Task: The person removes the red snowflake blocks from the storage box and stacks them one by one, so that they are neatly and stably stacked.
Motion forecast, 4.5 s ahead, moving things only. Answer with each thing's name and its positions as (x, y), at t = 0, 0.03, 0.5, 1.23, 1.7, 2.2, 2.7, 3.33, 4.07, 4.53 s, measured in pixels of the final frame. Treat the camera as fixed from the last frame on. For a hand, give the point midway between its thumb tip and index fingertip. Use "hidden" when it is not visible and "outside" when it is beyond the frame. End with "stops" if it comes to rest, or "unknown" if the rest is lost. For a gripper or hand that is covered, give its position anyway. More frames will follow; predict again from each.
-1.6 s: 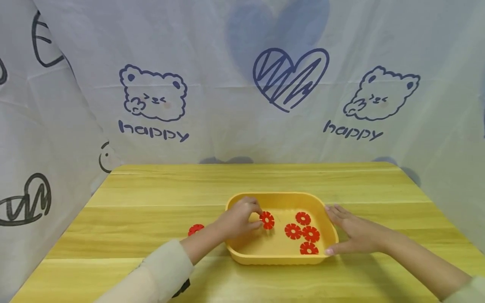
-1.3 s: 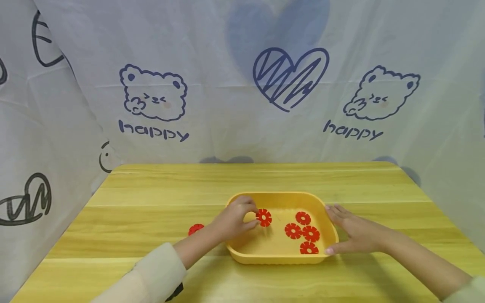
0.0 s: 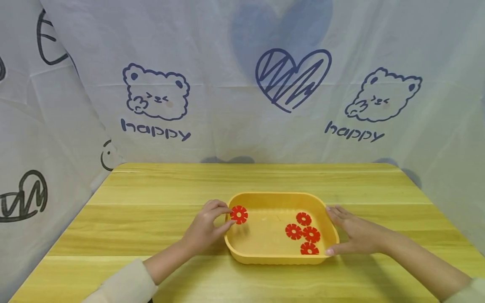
red snowflake block: (239, 215) (238, 215) (225, 212) (204, 218) (199, 225) (198, 229) stops
left hand: (232, 215) (231, 214) (219, 213) (200, 219) (195, 225) (194, 228) stops

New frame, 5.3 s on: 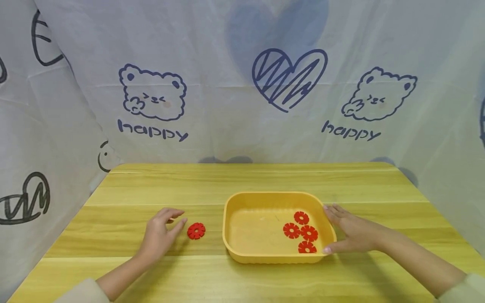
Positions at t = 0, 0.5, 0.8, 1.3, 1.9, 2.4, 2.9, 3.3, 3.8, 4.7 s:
left hand: (186, 213) (193, 204) (200, 207) (213, 208) (230, 209) (245, 209) (261, 208) (271, 207) (282, 204) (285, 220)

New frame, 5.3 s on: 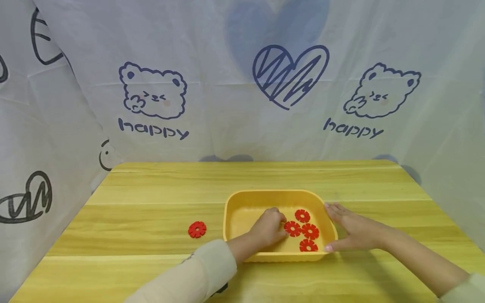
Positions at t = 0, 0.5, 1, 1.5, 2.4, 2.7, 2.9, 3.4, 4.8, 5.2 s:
red snowflake block: (293, 229) (292, 230) (292, 230) (285, 229) (274, 223) (270, 218) (267, 212) (255, 207) (228, 209) (221, 211)
left hand: (282, 225) (281, 225) (280, 228) (276, 224) (267, 218) (263, 214) (258, 210) (249, 206) (222, 209) (214, 211)

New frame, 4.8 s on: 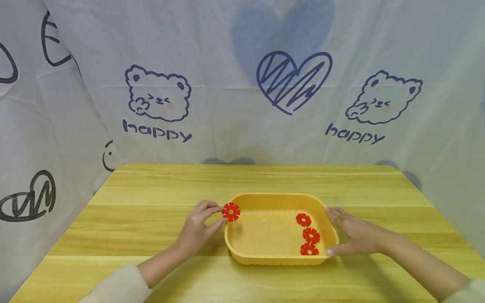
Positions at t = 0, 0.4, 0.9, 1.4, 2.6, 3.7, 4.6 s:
red snowflake block: (231, 212) (224, 214) (213, 216) (203, 222) (199, 231) stops
left hand: (224, 211) (217, 214) (206, 217) (198, 222) (195, 230) (196, 231) (191, 228)

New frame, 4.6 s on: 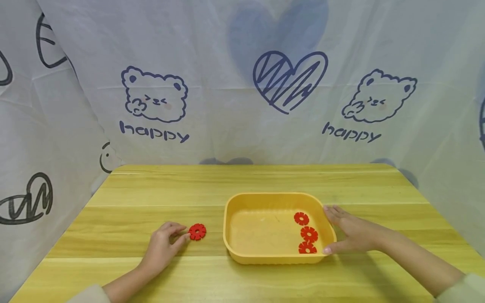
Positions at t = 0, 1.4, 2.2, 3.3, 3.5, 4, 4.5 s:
left hand: (189, 228) (216, 208) (240, 209) (278, 215) (285, 217) (302, 225) (301, 236)

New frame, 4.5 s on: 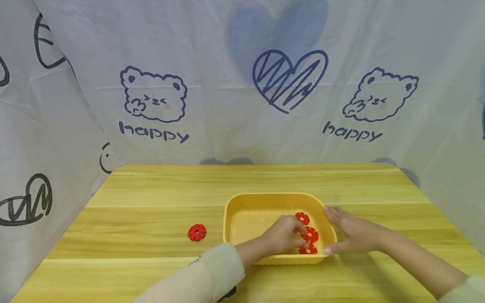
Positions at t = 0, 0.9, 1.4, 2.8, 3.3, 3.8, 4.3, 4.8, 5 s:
red snowflake block: (308, 250) (309, 249) (308, 249) (292, 241) (289, 237) (280, 230) (273, 225) (265, 224) (260, 222)
left hand: (301, 236) (296, 242) (296, 244) (284, 234) (279, 231) (271, 226) (264, 221) (256, 222) (252, 221)

